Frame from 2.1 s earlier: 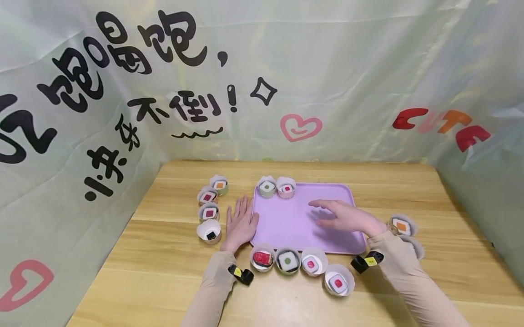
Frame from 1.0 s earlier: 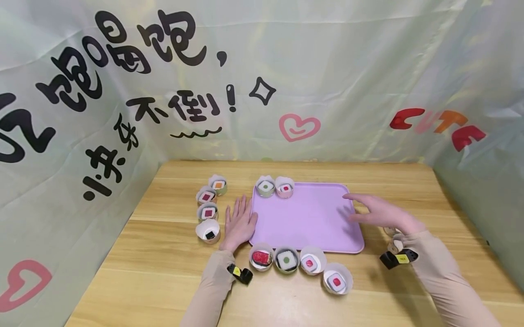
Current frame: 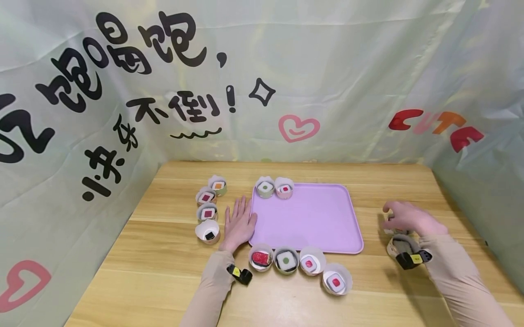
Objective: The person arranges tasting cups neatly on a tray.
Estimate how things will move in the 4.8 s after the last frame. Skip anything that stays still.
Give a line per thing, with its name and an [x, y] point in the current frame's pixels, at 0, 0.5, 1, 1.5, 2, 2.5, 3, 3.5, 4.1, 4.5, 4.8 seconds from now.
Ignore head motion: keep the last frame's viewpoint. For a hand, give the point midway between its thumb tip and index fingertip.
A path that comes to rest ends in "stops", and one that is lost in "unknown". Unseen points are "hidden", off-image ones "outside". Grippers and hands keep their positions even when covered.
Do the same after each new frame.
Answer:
tasting cup with orange-centered sushi: [398, 226] [398, 225] [395, 221] [366, 210] [343, 209] [337, 210] [337, 209] [332, 206] stops
right hand: [392, 220] [395, 224] [391, 220] [364, 212] [341, 209] [335, 209] [335, 209] [332, 205] stops

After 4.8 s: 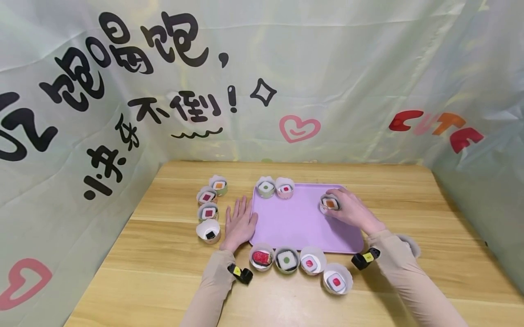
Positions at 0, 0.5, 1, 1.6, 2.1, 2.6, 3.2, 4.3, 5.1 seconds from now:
tasting cup with orange-centered sushi: [330, 203] [330, 204] [330, 204] [330, 204] [319, 196] [310, 191] [306, 189] stops
right hand: [331, 204] [331, 206] [335, 203] [335, 200] [324, 192] [315, 187] [311, 185] [369, 220] [391, 244]

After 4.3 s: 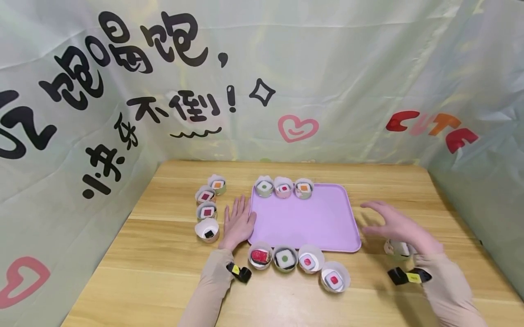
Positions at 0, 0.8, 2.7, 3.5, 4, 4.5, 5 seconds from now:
tasting cup with plain white sushi: [400, 246] [400, 246] [379, 228] [356, 212] [346, 207] [339, 205] [335, 204]
right hand: [366, 219] [388, 242] [375, 229] [352, 210] [343, 204] [337, 204] [333, 204]

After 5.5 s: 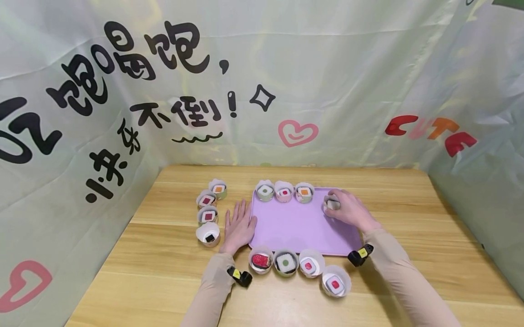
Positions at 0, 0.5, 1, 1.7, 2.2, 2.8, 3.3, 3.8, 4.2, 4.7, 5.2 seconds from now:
tasting cup with plain white sushi: [332, 204] [331, 201] [329, 198] [324, 194] stops
right hand: [331, 204] [331, 201] [328, 198] [325, 194] [323, 192] [324, 188] [326, 194] [328, 202] [329, 214] [332, 235] [331, 243]

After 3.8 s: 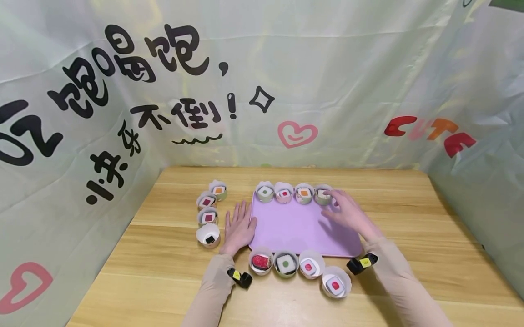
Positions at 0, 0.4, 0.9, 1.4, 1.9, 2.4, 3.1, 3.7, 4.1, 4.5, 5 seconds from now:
right hand: [328, 203] [329, 215] [332, 235] [331, 244] [329, 252] [328, 255] [326, 253] [325, 252] [325, 256] [326, 261] [333, 266]

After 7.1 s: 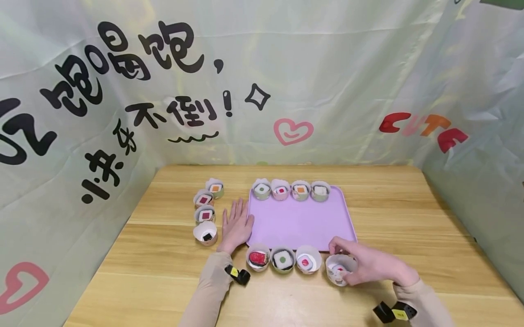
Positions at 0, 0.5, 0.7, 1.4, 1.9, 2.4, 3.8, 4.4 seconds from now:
tasting cup with red-centered sushi: [341, 270] [346, 238] [342, 232] [337, 218] [331, 214] [329, 213] [323, 217] [320, 217]
right hand: [344, 270] [346, 238] [342, 231] [337, 218] [330, 212] [329, 211] [323, 214] [318, 214]

